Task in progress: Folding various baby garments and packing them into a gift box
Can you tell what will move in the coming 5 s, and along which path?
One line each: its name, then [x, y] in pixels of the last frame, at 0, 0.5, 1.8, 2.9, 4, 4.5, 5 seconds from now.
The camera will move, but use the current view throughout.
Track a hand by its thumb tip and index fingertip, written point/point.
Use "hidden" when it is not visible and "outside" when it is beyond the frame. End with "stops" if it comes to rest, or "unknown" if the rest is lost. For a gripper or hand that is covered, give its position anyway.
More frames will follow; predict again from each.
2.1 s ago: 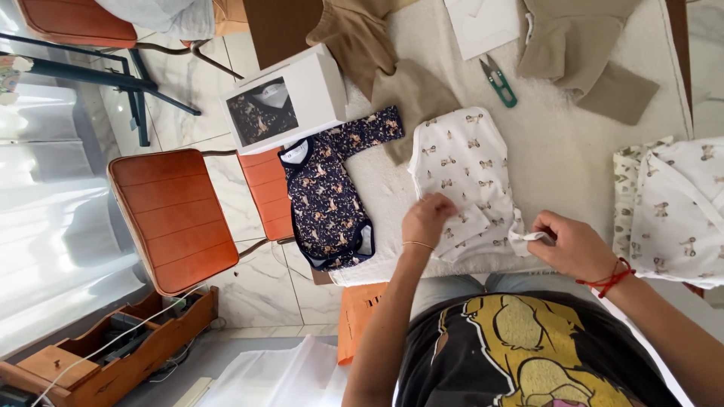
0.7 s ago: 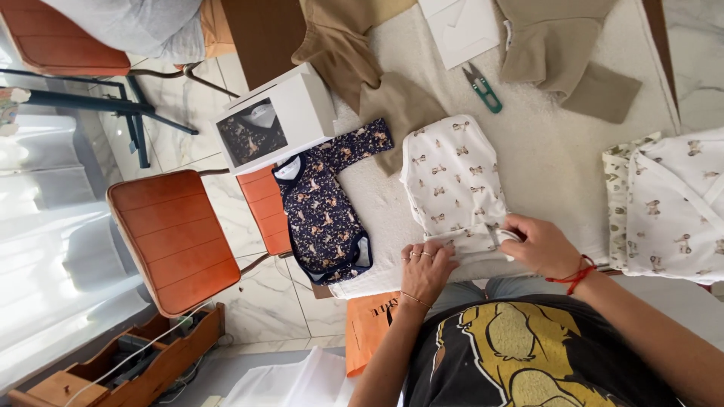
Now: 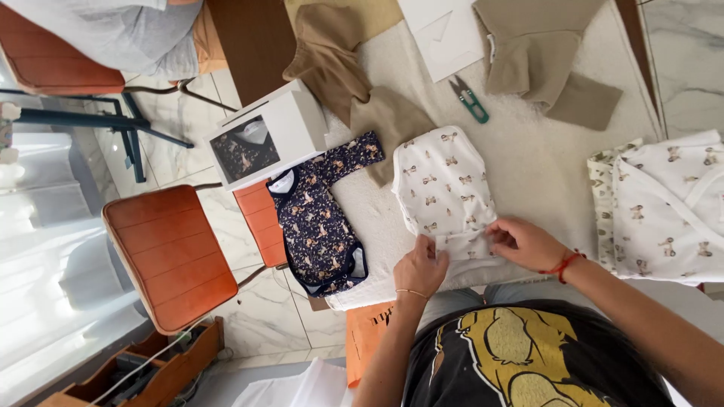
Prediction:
white animal-print baby bodysuit: [445, 194] [451, 195] [431, 186] stops
khaki baby pants: [541, 54] [550, 23] [521, 255] [504, 227] [495, 230] [454, 234] [443, 227]
left hand: [444, 257]/[432, 253] [450, 235]/[445, 238] [424, 218]/[447, 225] [442, 254]/[465, 234] [464, 222]/[479, 202] [414, 232]/[419, 214] [392, 243]/[396, 240]
right hand: [490, 248]/[488, 231] [496, 90]/[504, 68] [603, 205]/[589, 199] [549, 212]/[533, 190] [527, 255]/[521, 260] [480, 252]/[481, 210] [492, 239]/[492, 202]

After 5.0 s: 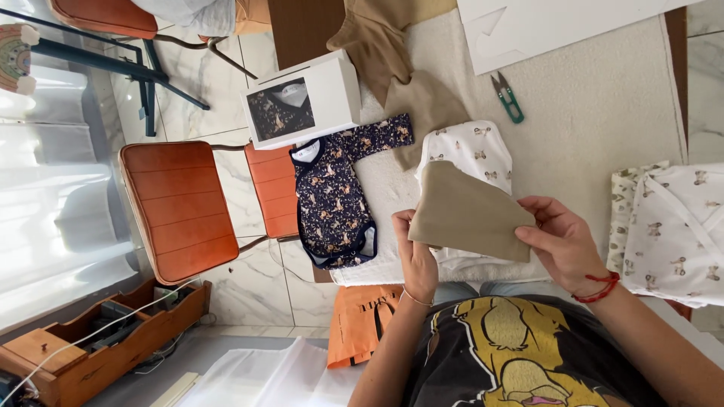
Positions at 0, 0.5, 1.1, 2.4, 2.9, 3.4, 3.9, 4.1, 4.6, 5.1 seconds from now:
white animal-print baby bodysuit: [473, 156] [473, 156] [473, 156] [473, 180] [460, 165] [464, 167] [543, 230] [630, 214] [696, 232] [671, 208]
khaki baby pants: [466, 215] [475, 232] [483, 236] [481, 258] hidden hidden hidden hidden hidden hidden
navy floral baby bodysuit: [334, 200] [334, 200] [334, 200] [334, 200] [334, 200] [334, 200] [334, 200] [334, 200] [322, 196] [431, 215]
left hand: [415, 222]/[419, 220] [444, 258]/[437, 241] [408, 139]/[406, 135] [470, 279]/[478, 223] [418, 154]/[419, 154] [438, 163]/[425, 181] [468, 251]/[462, 222] [400, 206]/[395, 202] [339, 197]/[341, 203] [476, 256]/[467, 238]
right hand: [514, 233]/[519, 198] [505, 240]/[499, 215] [520, 211]/[533, 193] [487, 270]/[476, 228] [492, 143]/[502, 136] [468, 149]/[497, 148] [577, 239]/[566, 217] [632, 278]/[635, 239] outside [642, 241]/[653, 225]

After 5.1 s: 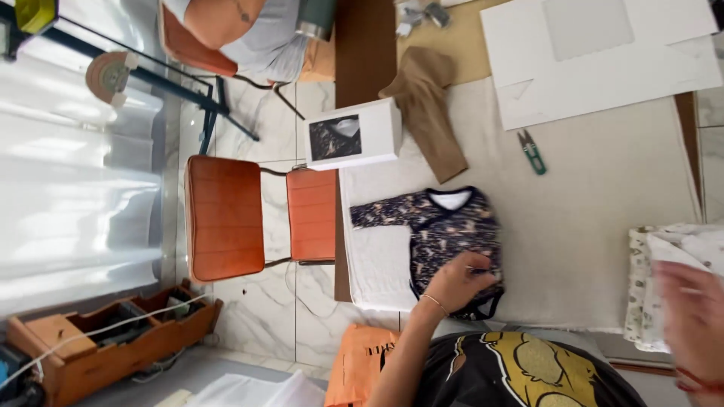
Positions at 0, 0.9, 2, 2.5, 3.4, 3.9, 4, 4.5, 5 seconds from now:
navy floral baby bodysuit: [455, 243] [447, 269] [436, 240] stops
tan baby pants: [425, 104] [425, 104] [527, 285] [424, 229] [416, 226] stops
white gift box with scalloped window: hidden hidden hidden hidden outside outside outside [552, 276] [581, 265]
navy floral bib with tan collar: hidden hidden hidden hidden outside outside outside [544, 275] [537, 264]
left hand: [494, 281]/[487, 264] [393, 277]/[395, 258] [440, 271]/[441, 263] [407, 213]/[410, 189] outside outside outside [531, 327]/[513, 277] [573, 217]/[548, 162]
right hand: [650, 276]/[660, 262] [455, 221]/[468, 218] [535, 262]/[536, 274] [561, 293]/[555, 277] outside outside outside [633, 335]/[618, 327] outside

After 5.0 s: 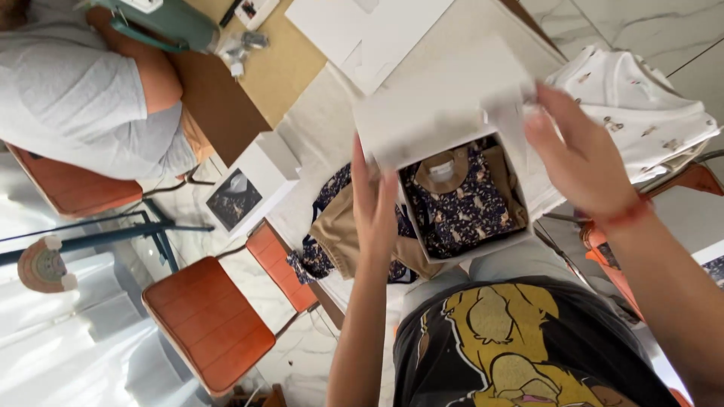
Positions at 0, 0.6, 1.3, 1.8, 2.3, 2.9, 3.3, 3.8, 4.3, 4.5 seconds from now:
navy floral bib with tan collar: [458, 198] [458, 198] [437, 230] [381, 248] [372, 241] stops
tan baby hat: [506, 187] [506, 187] [506, 187] [490, 193] [492, 202] [493, 223] [484, 240] [491, 229] [509, 240] [576, 214]
folded tan baby pants: hidden hidden [453, 175] [453, 175] [453, 175] [453, 175] [453, 175] [453, 175] [453, 175] [477, 192]
left hand: [392, 169]/[353, 133] [338, 111]/[348, 109] [384, 241]/[447, 227] [356, 255]/[347, 238] [421, 222]/[421, 214] [392, 229]/[385, 223] [431, 248]/[434, 232] [456, 245]/[448, 204] [458, 234]/[461, 219] [453, 207]/[444, 186]
right hand: [532, 115]/[531, 81] [458, 229]/[436, 201] [454, 266]/[436, 237] [478, 184]/[472, 151] [484, 198]/[493, 196] [515, 240]/[528, 242] [506, 253]/[540, 249] [524, 243]/[520, 226] [544, 239]/[555, 243] [594, 208]/[591, 189]

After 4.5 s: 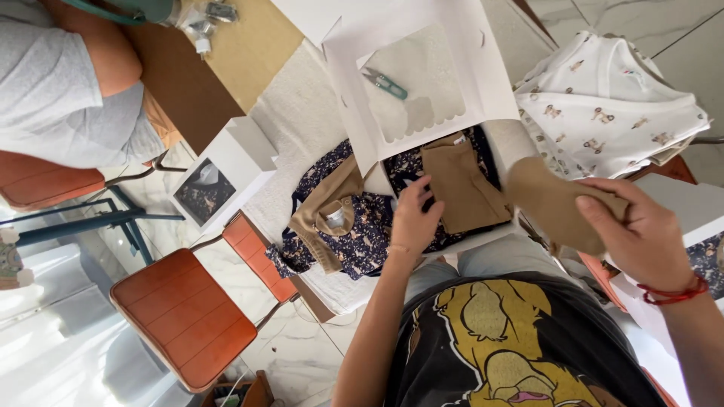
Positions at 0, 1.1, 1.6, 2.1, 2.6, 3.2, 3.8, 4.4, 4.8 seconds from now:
tan baby hat: [560, 206] [523, 224] [519, 220] [512, 223] [509, 240] [507, 243] [519, 241] [524, 247] [524, 245]
folded tan baby pants: [464, 187] [468, 220] [464, 228] [464, 225] [468, 218] [470, 220] [462, 217] [471, 222] [471, 222]
left hand: [439, 202]/[430, 179] [474, 226]/[443, 222] [464, 228]/[440, 234] [465, 229]/[438, 238] [482, 230]/[489, 226] [475, 229]/[470, 208] [466, 236]/[477, 224] [470, 259]/[466, 254] [475, 251]/[486, 253]
right hand: [583, 205]/[581, 186] [500, 231]/[499, 211] [489, 235]/[488, 223] [496, 230]/[487, 223] [502, 221]/[495, 216] [501, 229]/[497, 215] [514, 215]/[511, 213] [514, 208]/[512, 208] [513, 206]/[510, 203]

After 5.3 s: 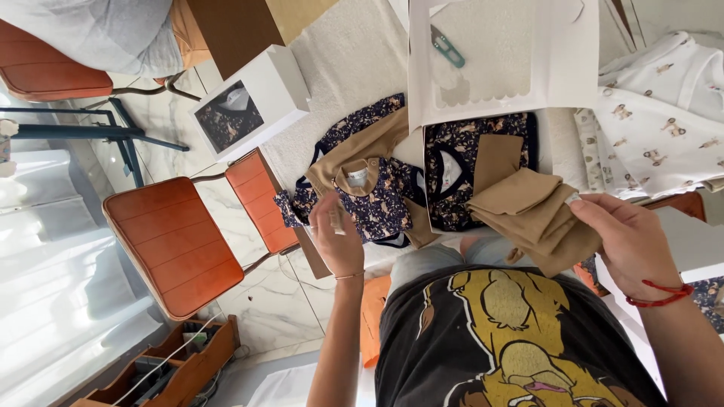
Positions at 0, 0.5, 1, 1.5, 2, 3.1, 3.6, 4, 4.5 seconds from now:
white gift box with scalloped window: [481, 156] [481, 156] [481, 156] [481, 156] [481, 156] [481, 156] [481, 156] [503, 178] [481, 185]
navy floral bib with tan collar: [373, 198] [373, 198] [373, 198] [373, 198] [373, 198] [398, 195] [468, 177] [471, 180] [474, 184]
tan baby hat: [566, 246] [592, 248] [641, 209] [599, 153] [614, 157] [522, 165] [522, 165] hidden hidden
folded tan baby pants: [523, 208] [536, 203] [506, 145] [517, 155] [517, 168] [477, 159] hidden hidden hidden
left hand: [341, 213]/[339, 198] [522, 229]/[533, 211] [504, 146]/[487, 140] [510, 175]/[483, 184] [490, 177]/[478, 131] [385, 243]/[377, 213] [446, 65]/[372, 49] [435, 181]/[437, 129] [460, 245]/[448, 199]
right hand: [575, 203]/[567, 202] [610, 208]/[603, 215] [662, 212]/[687, 184] [637, 165]/[643, 143] [648, 170]/[662, 139] [481, 204]/[446, 207] [489, 185]/[519, 143] [575, 190]/[623, 107] [576, 221]/[583, 185]

